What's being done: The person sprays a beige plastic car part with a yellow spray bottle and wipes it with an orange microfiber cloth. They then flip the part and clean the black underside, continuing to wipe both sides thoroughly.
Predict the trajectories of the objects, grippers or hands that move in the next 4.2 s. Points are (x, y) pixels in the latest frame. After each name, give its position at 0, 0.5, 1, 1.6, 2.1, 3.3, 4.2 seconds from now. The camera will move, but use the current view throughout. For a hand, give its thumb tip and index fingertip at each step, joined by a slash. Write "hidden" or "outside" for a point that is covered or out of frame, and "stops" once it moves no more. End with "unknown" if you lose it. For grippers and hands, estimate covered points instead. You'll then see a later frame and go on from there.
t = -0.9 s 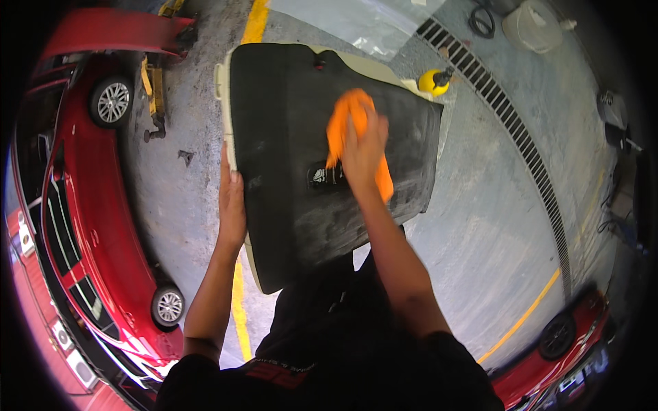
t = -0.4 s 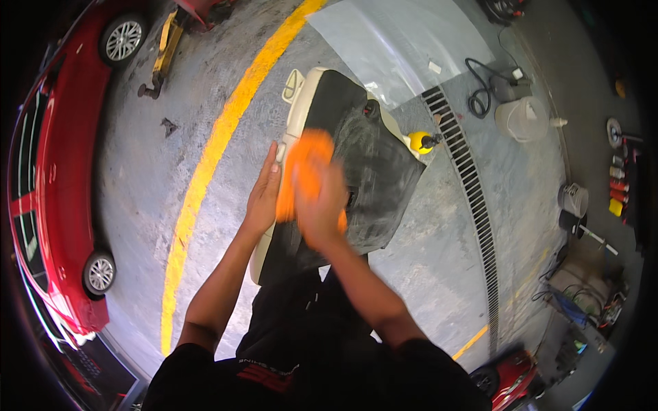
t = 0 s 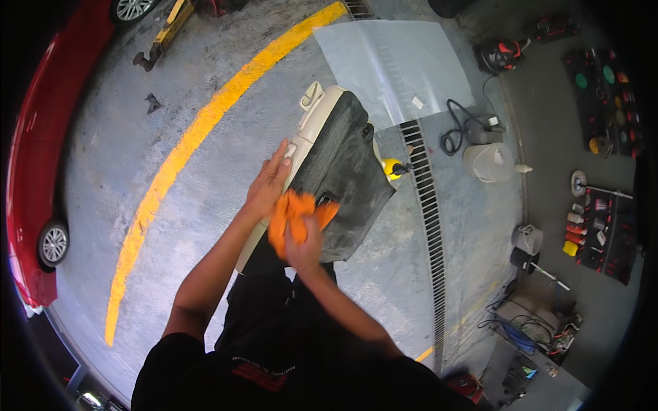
beige and black car seat back: (324, 177) (295, 193) (293, 188) (328, 193) (337, 205) (309, 189) (441, 257)
orange microfiber cloth: (298, 219) (395, 158) (278, 234) (294, 243) (392, 332) (345, 79) (515, 283)
left hand: (288, 163)/(282, 144) (267, 269)/(234, 221) (274, 264)/(232, 226) (271, 262)/(236, 222) (257, 238)/(228, 212) (237, 260)/(242, 237) (447, 244)/(450, 222)
right hand: (290, 219)/(302, 209) (403, 150)/(418, 137) (285, 255)/(272, 237) (281, 267)/(286, 250) (398, 327)/(399, 318) (346, 75)/(344, 80) (523, 288)/(515, 273)

